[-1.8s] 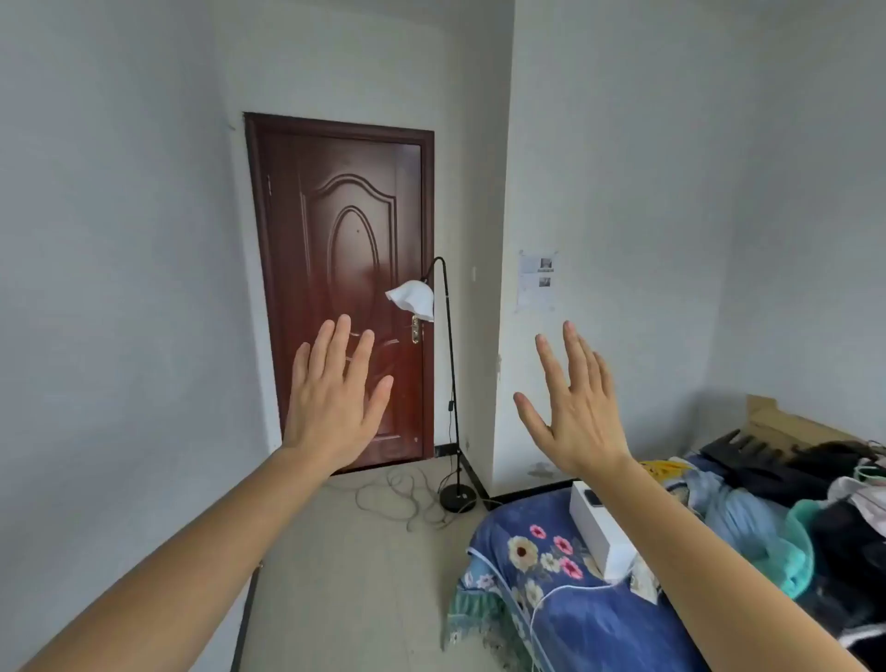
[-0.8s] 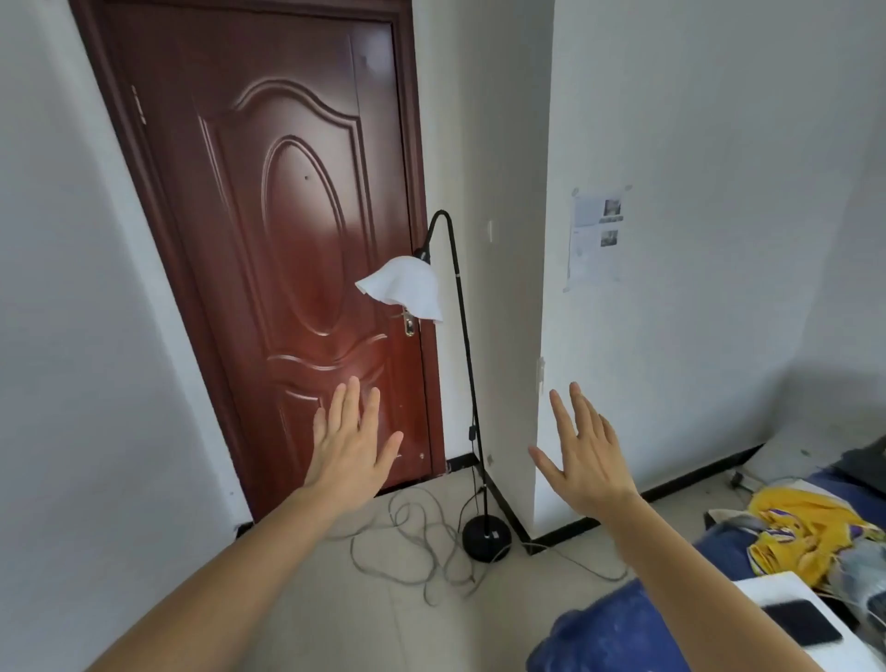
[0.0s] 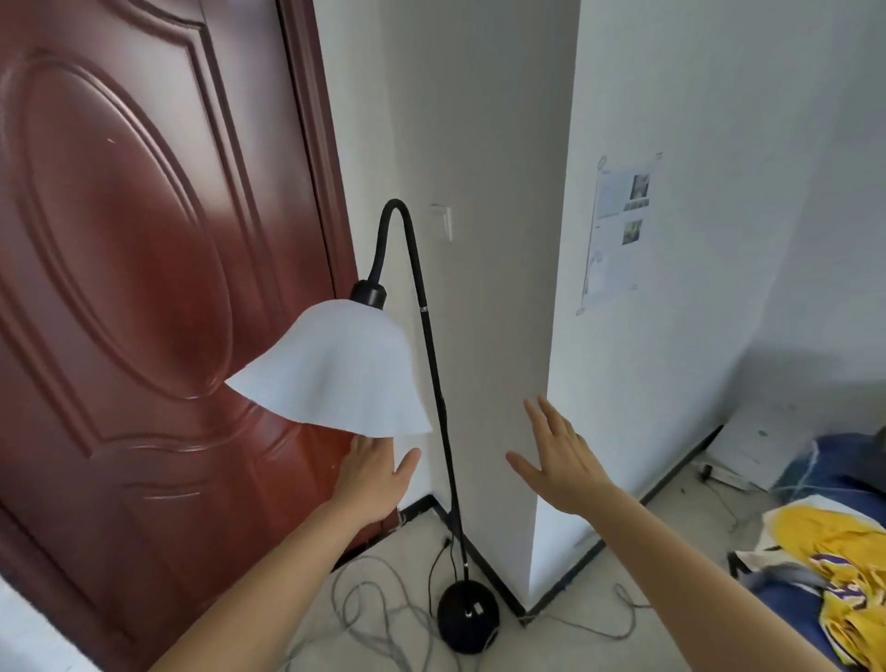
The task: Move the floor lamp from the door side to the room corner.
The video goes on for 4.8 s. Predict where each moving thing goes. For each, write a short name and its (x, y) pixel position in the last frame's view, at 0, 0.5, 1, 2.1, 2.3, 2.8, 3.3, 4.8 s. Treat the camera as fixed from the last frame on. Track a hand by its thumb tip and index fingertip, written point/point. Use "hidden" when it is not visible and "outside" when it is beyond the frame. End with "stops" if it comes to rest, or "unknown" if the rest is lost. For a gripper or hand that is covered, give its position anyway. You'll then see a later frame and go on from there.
black floor lamp with white shade: (442, 409) (442, 409) (414, 427) (433, 416) (466, 439) (621, 593) outside hidden
black lamp power cord: (451, 522) (451, 522) (451, 522) (411, 515) (421, 543) outside outside hidden
left hand: (414, 448)/(394, 428) (442, 404)/(413, 384) (435, 353)/(445, 367) (385, 298)/(380, 333) (415, 311)/(408, 351) (558, 463)/(526, 526) unknown
right hand: (509, 450)/(530, 396) (484, 417)/(492, 380) (445, 442)/(435, 419) (398, 431)/(404, 443) (413, 458)/(423, 467) (488, 669)/outside unknown

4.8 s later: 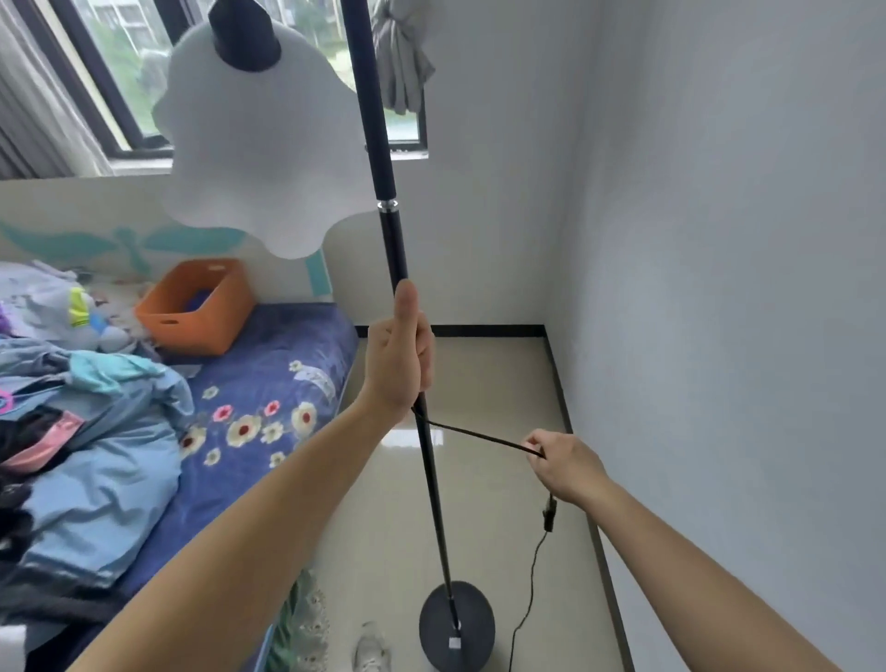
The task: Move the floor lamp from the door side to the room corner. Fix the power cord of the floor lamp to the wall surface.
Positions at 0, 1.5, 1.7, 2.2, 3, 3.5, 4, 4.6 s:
black floor lamp with white shade: (419, 409) (471, 128) (482, 130) (510, 144) (504, 157) (499, 139) (500, 141) (487, 129)
black lamp power cord: (550, 514) (497, 206) (498, 193) (505, 189) (490, 178) (482, 162) (472, 162) (464, 160)
left hand: (409, 282)/(401, 346) (496, 110)/(481, 131) (509, 117)/(490, 132) (533, 143)/(517, 141) (522, 114)/(504, 125) (515, 108)/(498, 107) (520, 104)/(504, 101) (507, 114)/(502, 135)
right hand: (527, 447)/(525, 456) (508, 208)/(511, 219) (512, 206)/(511, 213) (523, 211)/(521, 215) (499, 198)/(499, 203) (492, 183)/(494, 187) (492, 185)/(492, 194) (492, 198)/(499, 197)

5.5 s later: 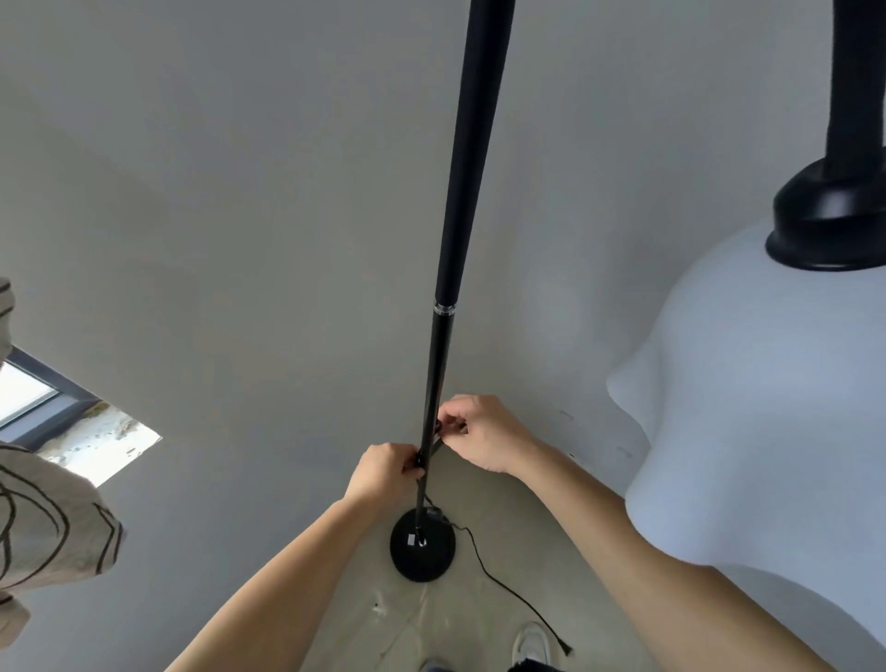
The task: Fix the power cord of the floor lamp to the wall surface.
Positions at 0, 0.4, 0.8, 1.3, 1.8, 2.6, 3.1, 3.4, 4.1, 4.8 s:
black floor lamp with white shade: (431, 409) (431, 409) (446, 398) (401, 387) (421, 397) (443, 408) (427, 400) stops
black lamp power cord: (436, 513) (353, 562) (453, 534) (491, 619) (491, 619) outside outside outside outside (815, 558)
left hand: (415, 468)/(417, 474) (362, 456)/(370, 451) (482, 384)/(463, 348) (411, 318)/(408, 329) (432, 362)/(431, 372) (459, 364)/(457, 376) (539, 450)/(535, 475) (552, 474)/(564, 474) (538, 434)/(552, 440) (614, 477)/(622, 483)
right hand: (448, 436)/(438, 437) (455, 443)/(454, 437) (459, 407)/(469, 403) (650, 533)/(637, 534) (461, 446)/(450, 409) (558, 515)/(585, 548) (602, 541)/(631, 571) (632, 554)/(644, 575) (674, 577)/(683, 608) (676, 544)/(653, 557)

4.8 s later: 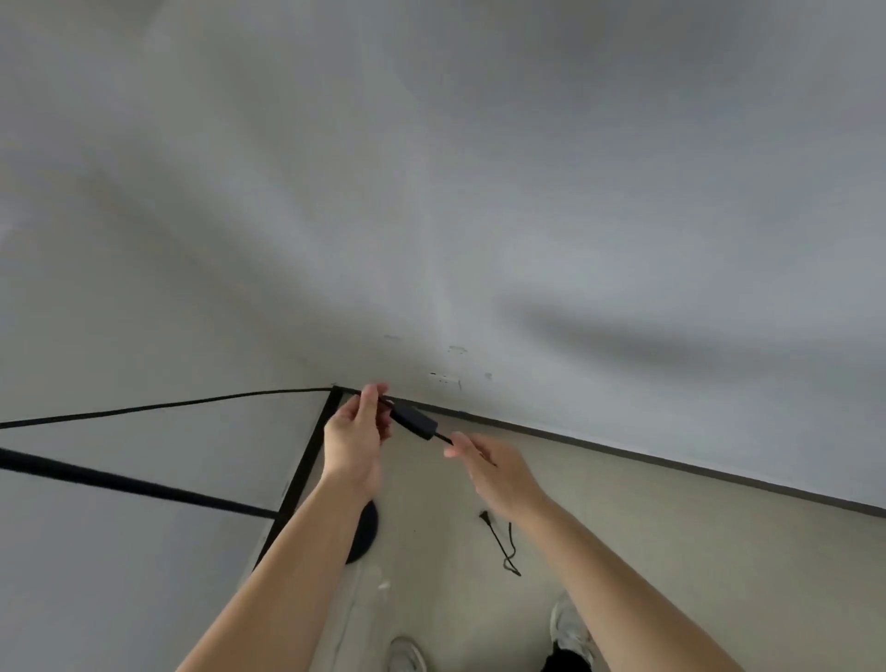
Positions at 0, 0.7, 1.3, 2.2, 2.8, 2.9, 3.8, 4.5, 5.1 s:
black lamp power cord: (413, 418) (390, 437) (406, 447) (379, 443) (356, 428) (351, 426) (346, 417) (352, 409) (380, 414)
left hand: (371, 392)/(388, 393) (383, 415)/(389, 424) (412, 408)/(411, 413) (403, 367)/(407, 368) (388, 348)/(392, 350) (385, 346)/(389, 349) (367, 339)/(368, 343) (379, 335)/(383, 340) (389, 333)/(397, 342)
right hand: (458, 434)/(445, 458) (415, 440)/(420, 458) (452, 417)/(471, 436) (418, 376)/(412, 380) (412, 358)/(411, 365) (407, 355)/(406, 361) (403, 342)/(406, 343) (406, 347)/(417, 353) (451, 365)/(449, 370)

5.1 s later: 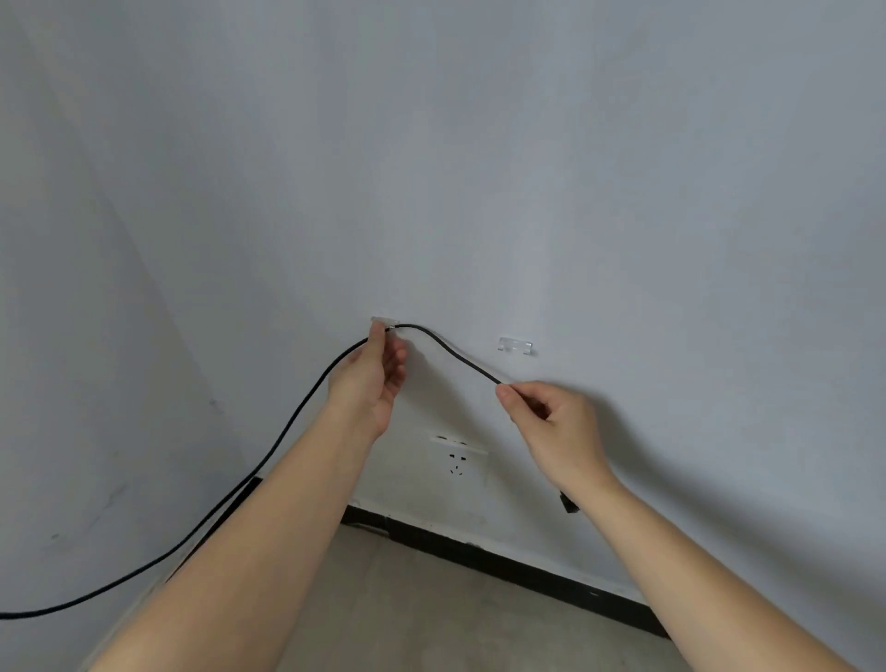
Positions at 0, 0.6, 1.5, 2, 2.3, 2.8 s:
black lamp power cord: (346, 352) (387, 330) stops
left hand: (381, 323)/(394, 338) (498, 358)/(498, 358) (505, 362)/(508, 366) (550, 412)/(548, 413) (551, 413)/(543, 416) (464, 425)/(466, 417)
right hand: (501, 387)/(495, 397) (542, 369)/(533, 376) (570, 455)/(552, 444) (562, 461)/(556, 465) (579, 457)/(577, 457) (541, 451)/(539, 454)

